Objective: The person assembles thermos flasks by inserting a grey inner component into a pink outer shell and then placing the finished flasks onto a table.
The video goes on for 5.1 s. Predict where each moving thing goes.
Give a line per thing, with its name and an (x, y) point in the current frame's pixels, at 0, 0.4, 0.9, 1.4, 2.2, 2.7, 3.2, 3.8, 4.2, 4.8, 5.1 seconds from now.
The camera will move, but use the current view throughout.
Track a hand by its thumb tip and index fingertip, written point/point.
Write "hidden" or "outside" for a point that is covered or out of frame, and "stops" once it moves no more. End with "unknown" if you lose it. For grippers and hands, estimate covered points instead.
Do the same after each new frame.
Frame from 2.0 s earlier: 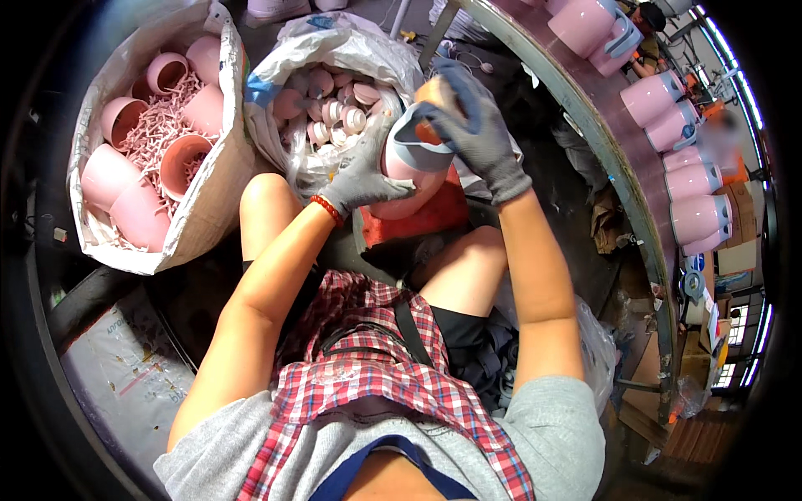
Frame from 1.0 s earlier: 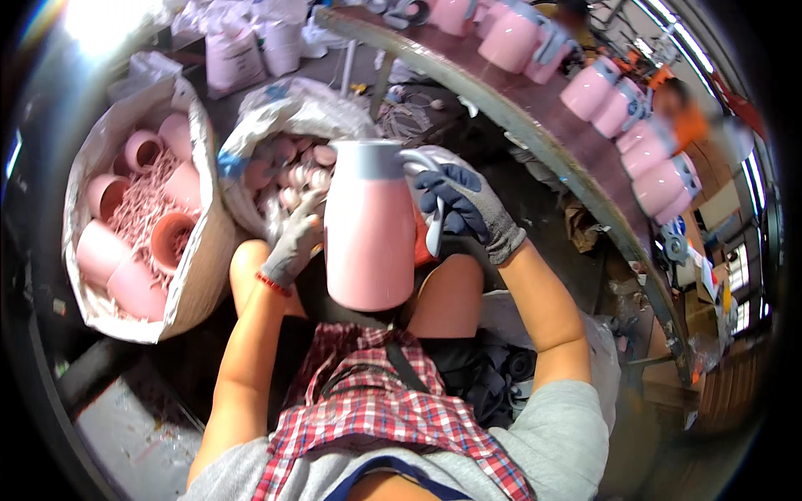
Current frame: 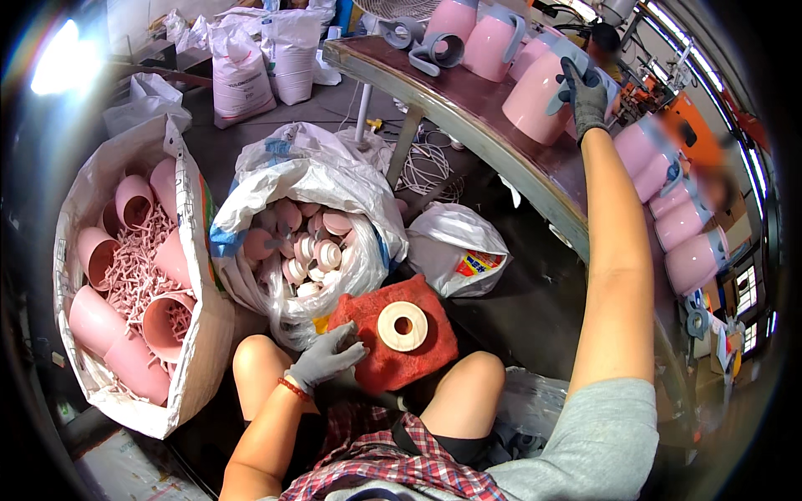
left hand: (360, 348)/(358, 329) (358, 344)/(357, 335) (357, 342)/(349, 351) (359, 384)/(352, 369) stops
right hand: (563, 64)/(566, 64) (531, 112)/(552, 103) (625, 208)/(638, 206) (640, 249)/(646, 255) stops

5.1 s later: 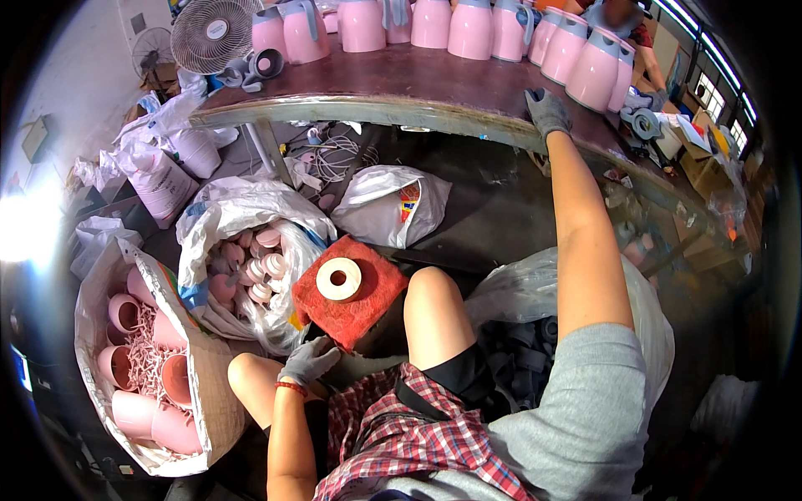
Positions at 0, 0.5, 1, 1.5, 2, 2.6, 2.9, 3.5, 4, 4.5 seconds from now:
pink outer shell: hidden hidden outside outside outside (289, 473) (289, 465) (313, 449) (251, 387) (276, 443)
pink plastic sprue: hidden hidden hidden hidden (184, 487) (311, 459) (300, 454) (319, 448) (247, 392) hidden
left hand: (338, 352)/(334, 344) (342, 352)/(338, 343) (205, 387)/(183, 381) outside (169, 500)/(147, 466) (289, 418)/(271, 370) (274, 455)/(281, 445) (297, 483)/(278, 491) (324, 438)/(304, 416) (282, 468)/(280, 456)
right hand: (526, 91)/(536, 95) (529, 91)/(539, 95) (548, 86)/(555, 86) (539, 88)/(540, 95) (279, 215)/(246, 187) (299, 450)/(303, 413) (295, 439)/(302, 421) (412, 437)/(396, 431) (246, 342)/(250, 372) (336, 176)/(321, 168)

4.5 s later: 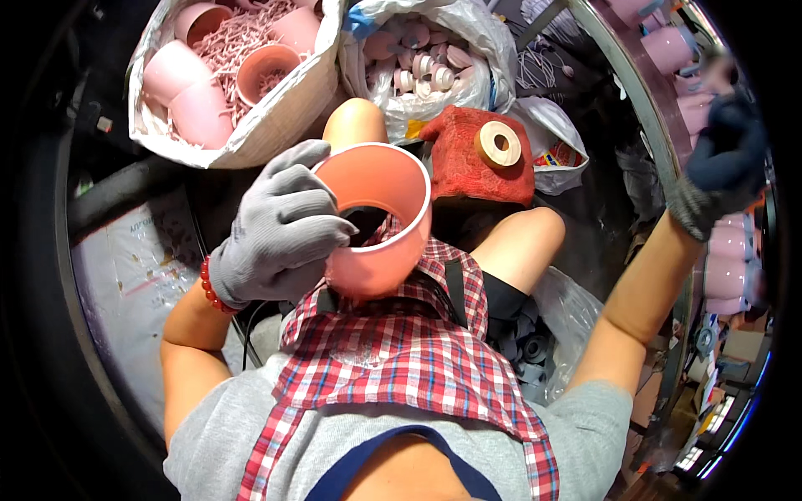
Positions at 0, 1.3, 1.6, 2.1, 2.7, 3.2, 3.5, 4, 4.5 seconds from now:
pink outer shell: (373, 223) (454, 248) (437, 246) (439, 221) (426, 260) (429, 274) (426, 277) (422, 274) (419, 273)
grey flask top with spout and handle: hidden hidden hidden (522, 361) (479, 196) (457, 204) (453, 206) (448, 209) (446, 210)
left hand: (321, 251)/(341, 237) (300, 171)/(366, 139) (289, 187)/(354, 144) (346, 240)/(400, 150) (407, 295)/(415, 163) (412, 300)/(415, 173) (410, 300)/(417, 178) (405, 288)/(425, 173) (440, 248)/(461, 182)
right hand: (631, 103)/(627, 85) (493, 379)/(501, 375) (481, 363)/(486, 361) (527, 369)/(532, 364) (539, 224)/(546, 175) (514, 230)/(518, 177) (506, 236)/(513, 181) (498, 239)/(502, 185) (492, 234)/(488, 191)

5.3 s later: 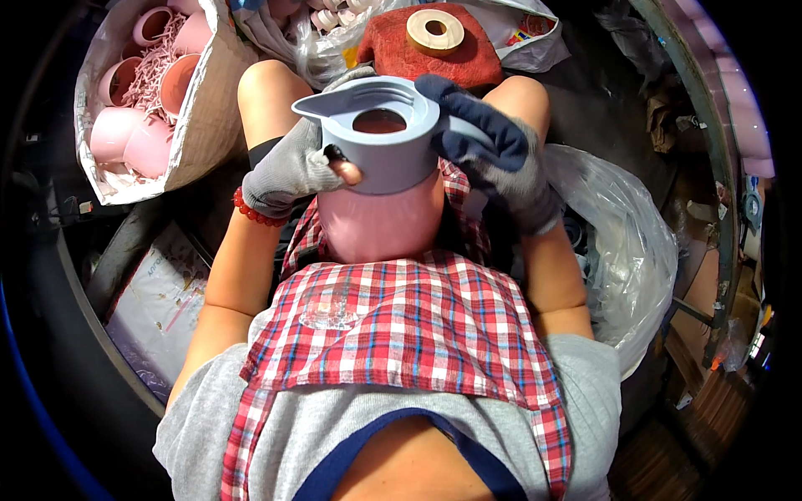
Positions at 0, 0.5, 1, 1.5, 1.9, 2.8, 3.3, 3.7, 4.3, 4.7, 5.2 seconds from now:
pink outer shell: (381, 218) (375, 220) (373, 213) (374, 203) (357, 234) (351, 240) (360, 237) (359, 227) (352, 231) stops
grey flask top with spout and handle: (381, 133) (377, 138) (377, 130) (376, 108) (362, 140) (366, 142) (370, 139) (369, 130) (369, 127) (368, 127) (372, 134)
left hand: (365, 185)/(377, 92) (359, 192)/(375, 83) (358, 181)/(381, 77) (365, 140)/(381, 74) (332, 229)/(344, 83) (349, 239)/(359, 82) (358, 239)/(354, 70) (358, 202)/(358, 66) (358, 224)/(345, 56) (334, 214)/(350, 70) (333, 213)/(334, 75)
right hand: (444, 149)/(433, 95) (441, 150)/(433, 91) (451, 145)/(437, 82) (441, 108)/(426, 69) (445, 161)/(435, 74) (456, 167)/(443, 82) (460, 154)/(446, 79) (451, 137)/(441, 67) (464, 136)/(452, 61) (461, 131)/(449, 59) (465, 155)/(454, 70)

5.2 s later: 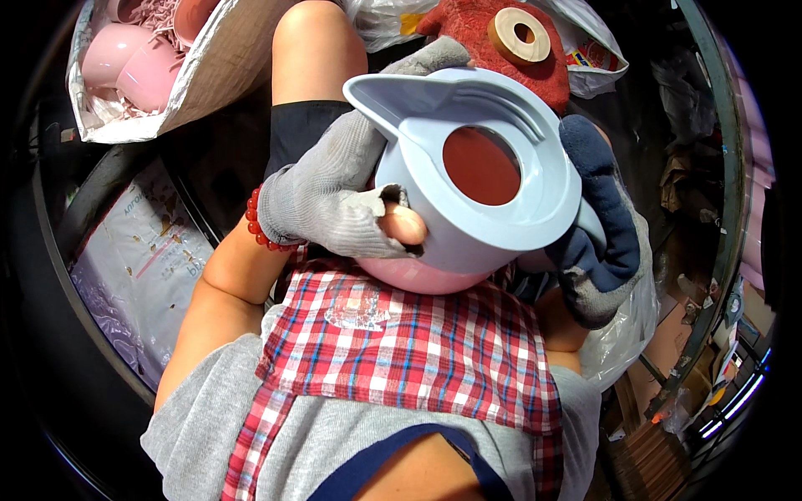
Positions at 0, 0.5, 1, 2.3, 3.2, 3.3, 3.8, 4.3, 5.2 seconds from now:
round wooden ring block: (521, 35) (521, 35) (521, 35) (521, 35) (521, 35) (521, 35) (521, 35) (551, 14) outside
pink outer shell: (424, 276) (416, 268) (421, 272) (431, 259) (431, 269) (431, 267) (438, 248) (534, 91) (566, 27)
grey flask top with spout and handle: (475, 169) (477, 167) (473, 164) (467, 163) (461, 176) (462, 173) (460, 146) outside outside
left hand: (401, 240)/(440, 71) (412, 228)/(441, 59) (387, 241)/(417, 50) (429, 235)/(449, 78) (425, 257)/(456, 94) (430, 252)/(458, 91) (419, 227)/(430, 60) (553, 70)/outside (562, 57)/outside
right hand: (568, 244)/(572, 131) (567, 280)/(586, 155) (566, 240)/(569, 127) (542, 218)/(539, 139) (533, 231)/(537, 145) (534, 223)/(535, 137) (576, 203)/(557, 113) (514, 42)/outside unknown

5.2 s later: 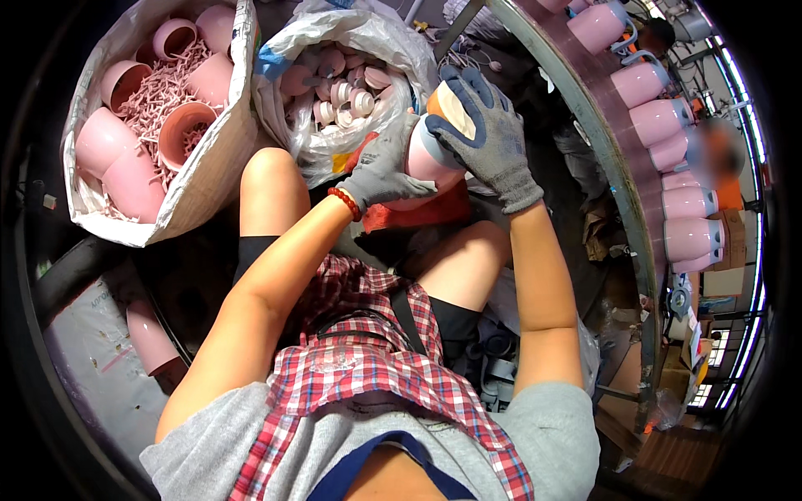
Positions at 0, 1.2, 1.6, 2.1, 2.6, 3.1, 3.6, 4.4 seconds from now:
round wooden ring block: (452, 110) hidden (424, 172) stops
pink outer shell: (431, 165) (356, 213) (321, 245) (604, 91) (592, 61) hidden hidden hidden
grey flask top with spout and handle: (435, 138) (348, 111) (314, 146) (653, 63) (620, 42) hidden hidden hidden
pink outer shell: (152, 336) (152, 336) (152, 336) (152, 336) (131, 332) (241, 187) (351, 283) (350, 279)
pink plastic sprue: hidden hidden hidden hidden hidden (257, 172) (360, 306) hidden
left hand: (432, 186)/(420, 112) (316, 194)/(327, 139) (288, 234)/(294, 167) (143, 301)/(126, 293) (112, 320)/(91, 331) (254, 264)/(181, 149) (330, 320)/(337, 231) (304, 207)/(315, 213)
right hand: (435, 126)/(458, 75) (423, 147)/(447, 126) (406, 146)/(389, 138) (665, 106)/(661, 104) (592, 73)/(605, 70) (365, 183)/(378, 120) (378, 281)/(395, 254) (510, 153)/(499, 134)

